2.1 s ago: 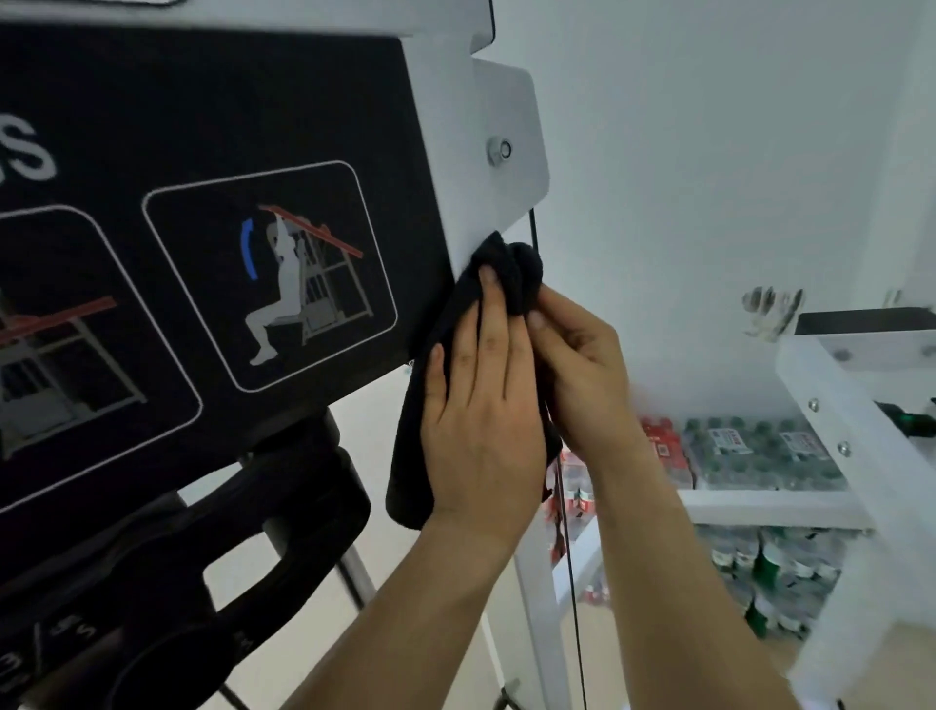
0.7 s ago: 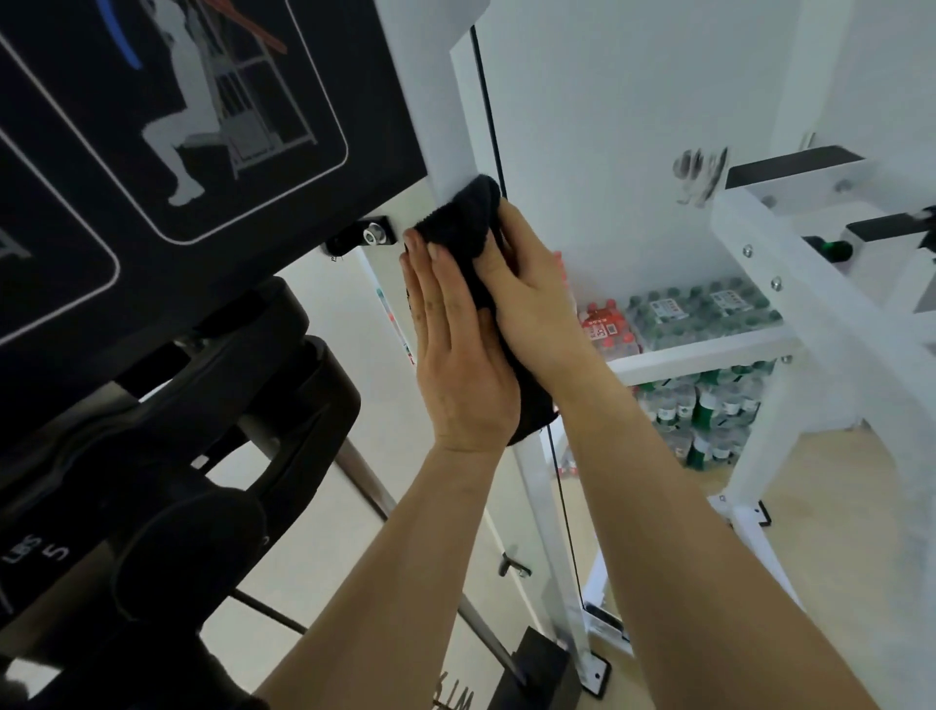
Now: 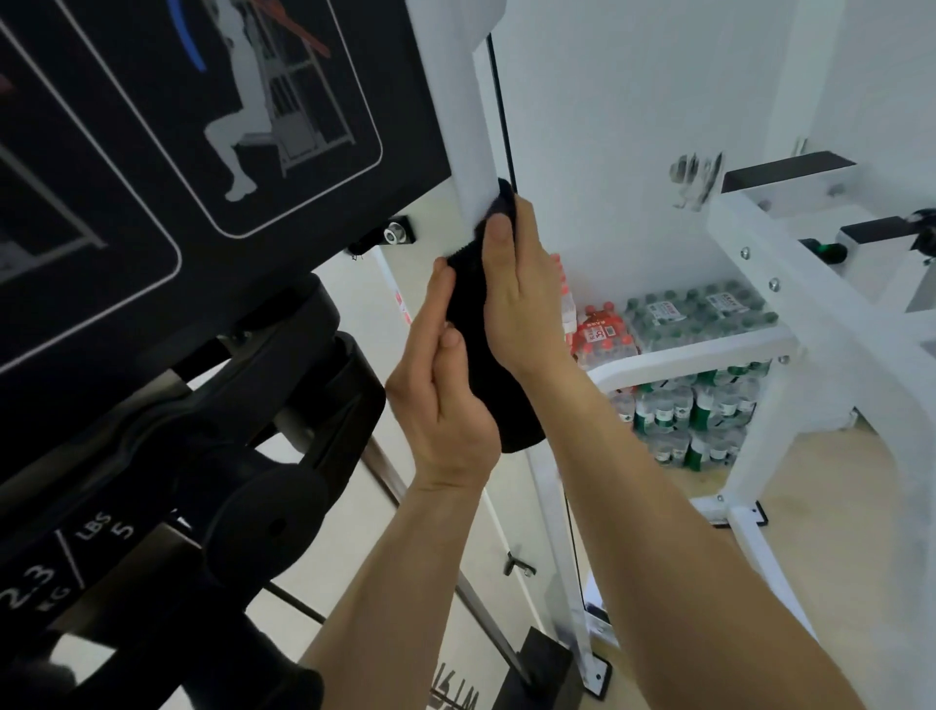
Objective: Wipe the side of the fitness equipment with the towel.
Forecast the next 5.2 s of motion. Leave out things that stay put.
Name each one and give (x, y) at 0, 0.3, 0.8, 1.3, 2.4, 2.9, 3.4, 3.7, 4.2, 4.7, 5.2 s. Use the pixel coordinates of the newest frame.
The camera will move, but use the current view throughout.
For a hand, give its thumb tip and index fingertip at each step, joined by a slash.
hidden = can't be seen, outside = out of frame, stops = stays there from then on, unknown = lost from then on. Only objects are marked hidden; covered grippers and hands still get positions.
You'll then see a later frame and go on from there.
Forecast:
black towel: (474, 315) (477, 341) (484, 309) (491, 346) (494, 412) (463, 385) (470, 396) (469, 433) (465, 437) (481, 475) (494, 492)
left hand: (441, 335)/(442, 279) (440, 346)/(445, 295) (469, 362)/(450, 300) (460, 391)/(448, 332) (470, 419)/(471, 372) (531, 309)/(434, 297) (516, 330)/(441, 312) (527, 370)/(461, 343) (527, 384)/(461, 359) (537, 423)/(475, 400) (539, 452)/(484, 432)
right hand: (496, 214)/(480, 208) (481, 229)/(487, 211) (455, 255)/(502, 199) (471, 301)/(517, 242) (489, 353)/(504, 319) (587, 326)/(536, 328) (592, 374)/(553, 388) (573, 407)/(545, 421) (569, 470)/(557, 455) (588, 499)/(578, 482) (597, 528)/(588, 512)

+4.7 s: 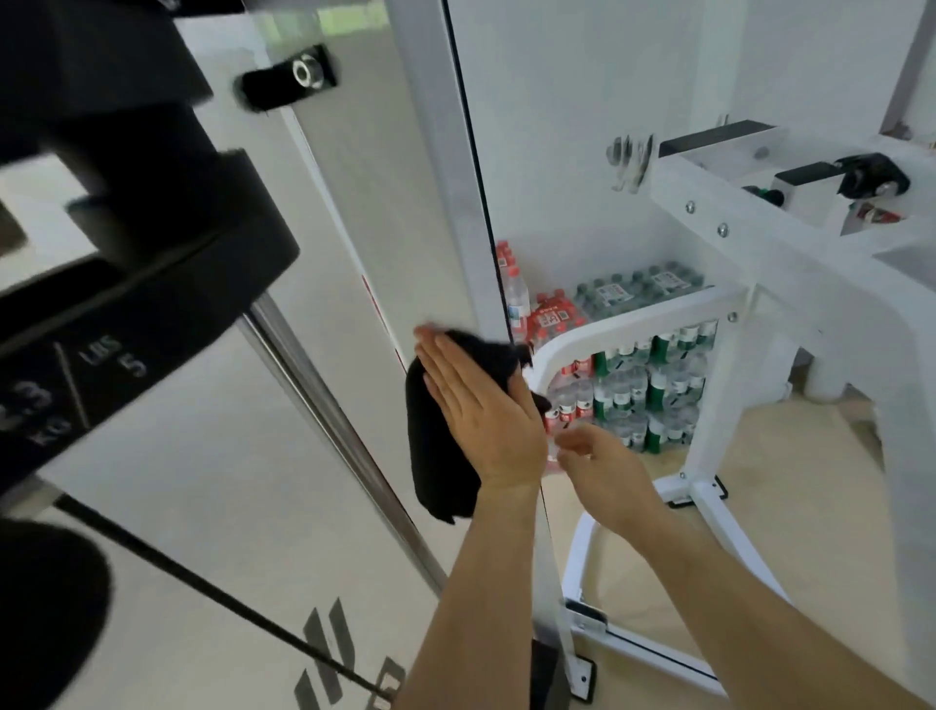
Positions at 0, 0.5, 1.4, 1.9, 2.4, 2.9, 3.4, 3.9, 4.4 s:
black towel: (443, 425) (461, 453) (554, 563) outside outside outside outside (574, 705) (583, 706)
left hand: (505, 357)/(430, 335) (508, 404)/(443, 383) (515, 534)/(478, 488) outside outside outside outside/(559, 699) (557, 662)/(555, 643) (567, 648)/(550, 632)
right hand: (567, 451)/(554, 436) (578, 487)/(567, 474) (550, 537)/(561, 545) outside outside outside outside/(553, 703) (580, 642)/(568, 652) (575, 598)/(556, 608)

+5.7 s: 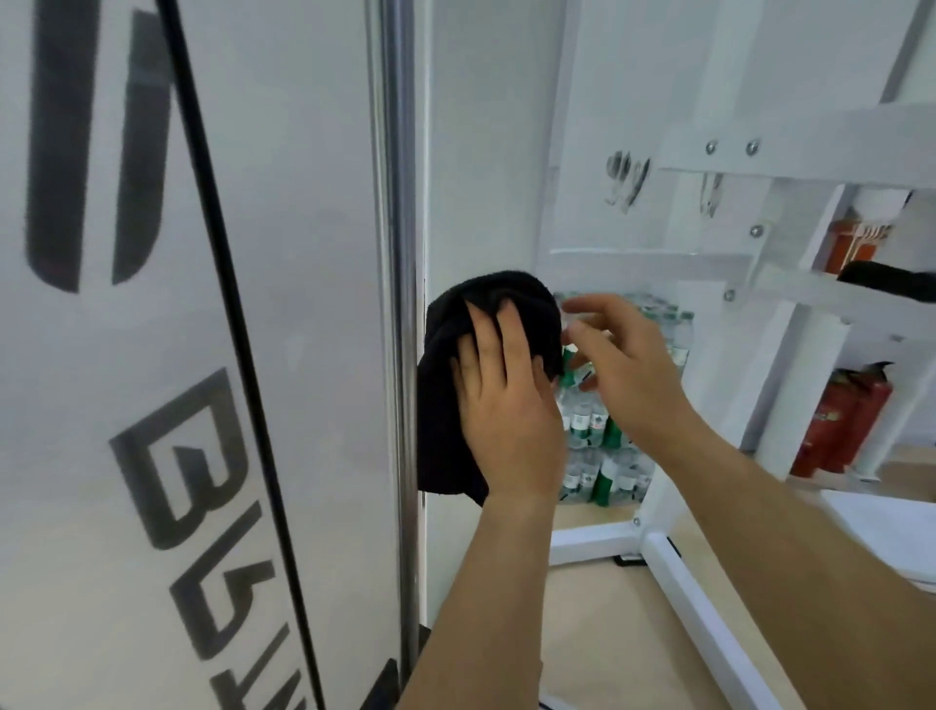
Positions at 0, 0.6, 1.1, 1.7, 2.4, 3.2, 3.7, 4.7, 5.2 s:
black towel: (461, 373) (463, 403) (469, 373) (463, 425) (462, 571) (462, 580) (475, 604) outside outside
left hand: (531, 359)/(494, 307) (543, 352)/(498, 309) (528, 312)/(464, 279) (521, 372)/(476, 338) (505, 510)/(447, 497) (518, 533)/(459, 506) (499, 576)/(455, 563) (508, 681)/(476, 681) unknown
right hand: (566, 314)/(559, 306) (525, 308)/(531, 318) (594, 350)/(576, 366) (586, 440)/(569, 455) (569, 533)/(557, 549) (515, 535)/(515, 539) (559, 589)/(554, 601) outside (562, 708)/outside

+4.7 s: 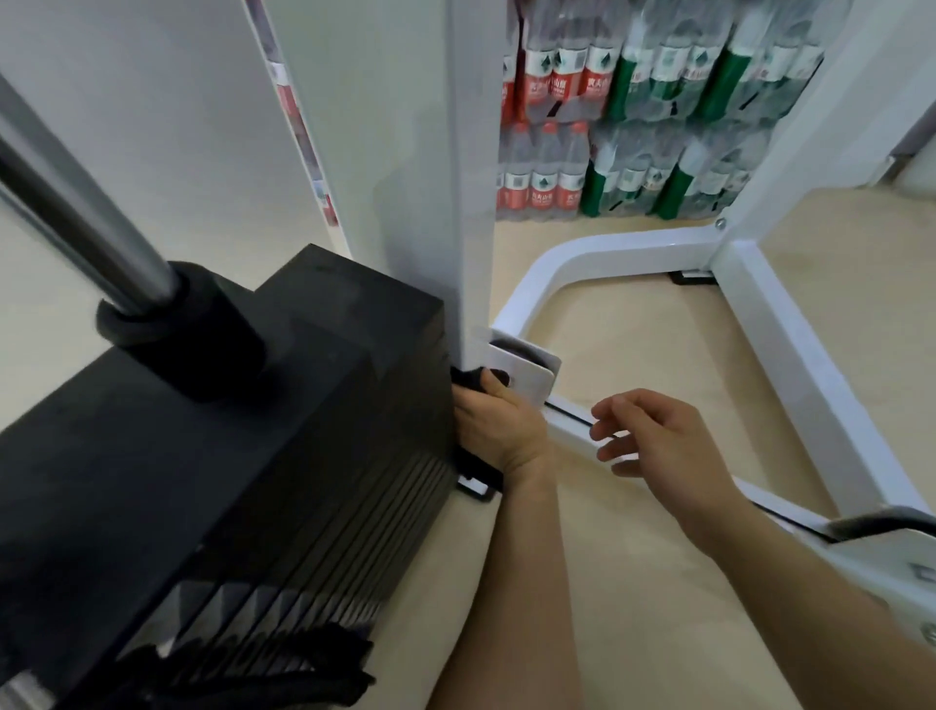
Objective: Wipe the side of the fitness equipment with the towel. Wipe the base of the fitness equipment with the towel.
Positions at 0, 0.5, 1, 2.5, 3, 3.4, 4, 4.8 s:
black towel: (471, 417) (471, 438) (471, 456) (511, 708) outside outside outside (631, 645)
right hand: (618, 404)/(594, 419) (580, 401)/(559, 413) (543, 443)/(531, 443) (525, 674)/(517, 653) outside outside outside (699, 587)/(686, 591)

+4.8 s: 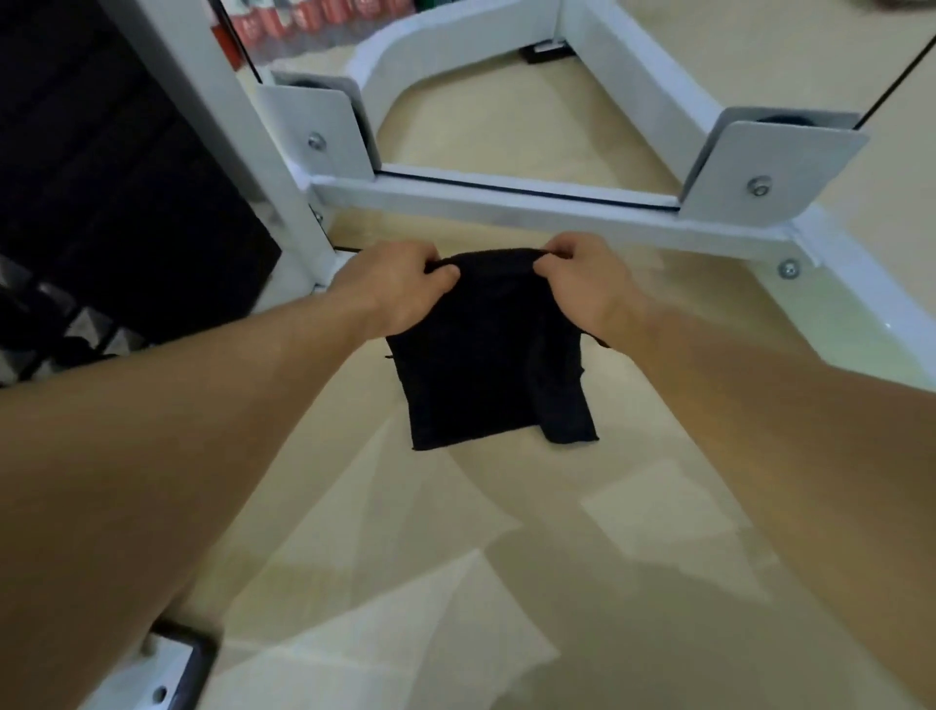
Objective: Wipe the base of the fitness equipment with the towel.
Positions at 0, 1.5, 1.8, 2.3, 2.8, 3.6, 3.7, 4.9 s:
black towel: (490, 348) (456, 236) (543, 246) (477, 236) (560, 245) (501, 236) (522, 239) (508, 241)
left hand: (451, 261)/(433, 285) (442, 166)/(440, 179) (533, 185)/(529, 183) (466, 177)/(467, 171) (556, 221)/(555, 176) (489, 209)/(482, 169) (511, 212)/(505, 172) (496, 207)/(501, 170)
right hand: (540, 262)/(532, 275) (457, 178)/(469, 180) (545, 211)/(563, 179) (484, 208)/(495, 165) (574, 218)/(591, 178) (508, 211)/(514, 164) (531, 214)/(541, 168) (516, 215)/(527, 165)

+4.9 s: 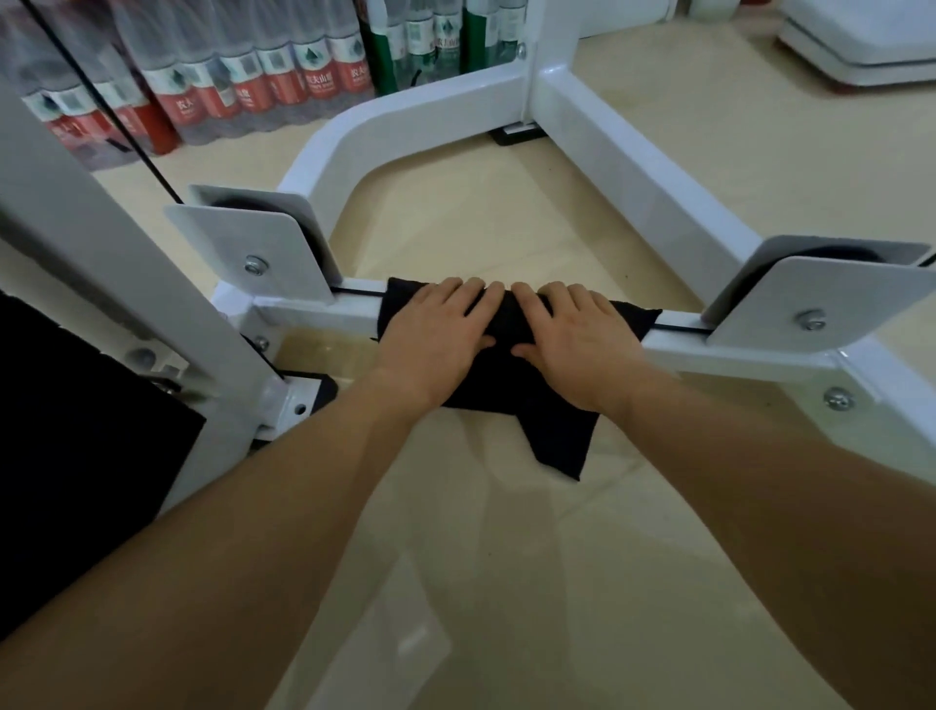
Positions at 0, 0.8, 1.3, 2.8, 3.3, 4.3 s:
black towel: (505, 369) (818, 548) outside outside outside outside
left hand: (488, 332)/(490, 284) (791, 469)/(805, 464) outside outside outside outside
right hand: (513, 340)/(522, 279) (921, 574)/(870, 494) outside outside outside outside

